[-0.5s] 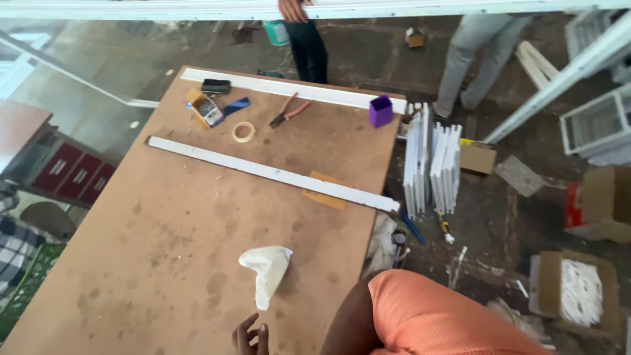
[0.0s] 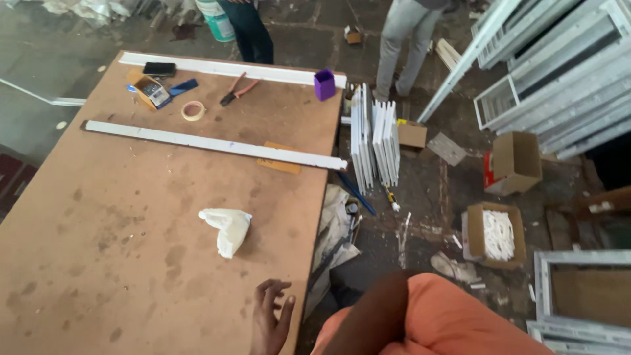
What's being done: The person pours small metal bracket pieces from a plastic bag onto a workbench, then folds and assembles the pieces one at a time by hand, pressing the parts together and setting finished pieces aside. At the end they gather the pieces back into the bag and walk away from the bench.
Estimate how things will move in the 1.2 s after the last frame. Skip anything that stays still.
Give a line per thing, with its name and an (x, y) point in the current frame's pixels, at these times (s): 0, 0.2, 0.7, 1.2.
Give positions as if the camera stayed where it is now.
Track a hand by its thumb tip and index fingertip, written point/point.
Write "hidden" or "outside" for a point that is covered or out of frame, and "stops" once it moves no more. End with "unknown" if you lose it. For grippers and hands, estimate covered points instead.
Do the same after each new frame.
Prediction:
left hand: (291, 297)/(287, 284) (311, 297)/(308, 282) (383, 241)/(384, 231) (415, 210)/(415, 199)

